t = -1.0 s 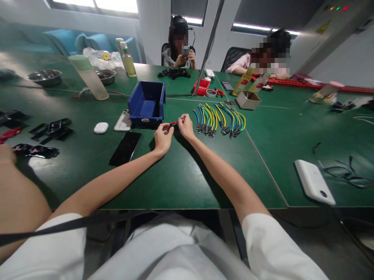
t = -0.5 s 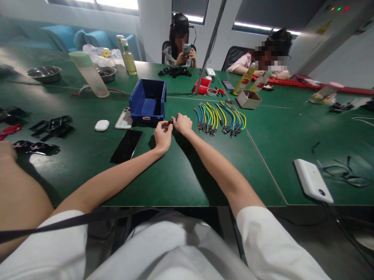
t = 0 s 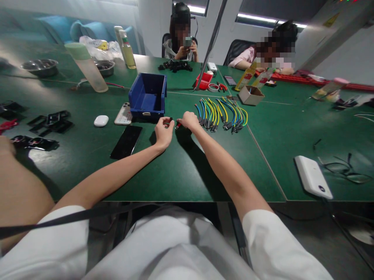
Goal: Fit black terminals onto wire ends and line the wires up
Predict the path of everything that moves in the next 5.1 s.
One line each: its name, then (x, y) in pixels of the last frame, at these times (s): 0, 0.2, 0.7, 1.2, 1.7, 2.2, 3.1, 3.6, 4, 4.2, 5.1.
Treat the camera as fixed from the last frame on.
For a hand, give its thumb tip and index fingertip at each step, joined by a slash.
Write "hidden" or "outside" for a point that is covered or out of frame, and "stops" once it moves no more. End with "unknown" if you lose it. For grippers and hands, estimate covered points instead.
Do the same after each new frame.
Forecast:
short red wire: (179, 124) (185, 123) (200, 128) (208, 129) (208, 130) (207, 131) (206, 131) (206, 130) stops
black terminal sleeve: (167, 122) (168, 121) (172, 123) (177, 125) (182, 131) stops
left hand: (173, 121)/(170, 120) (173, 122)/(171, 120) (176, 123)/(175, 122) (180, 127)/(180, 126) (185, 133)/(186, 131) (186, 135)/(189, 132) stops
right hand: (178, 121)/(183, 121) (183, 124)/(185, 129) (196, 129)/(198, 130) (204, 128)/(206, 130) (207, 126)/(207, 130) (207, 126)/(207, 130) (206, 127)/(206, 130) (206, 127)/(205, 131) (205, 127)/(204, 130) (205, 127)/(205, 130) (204, 127)/(207, 129)

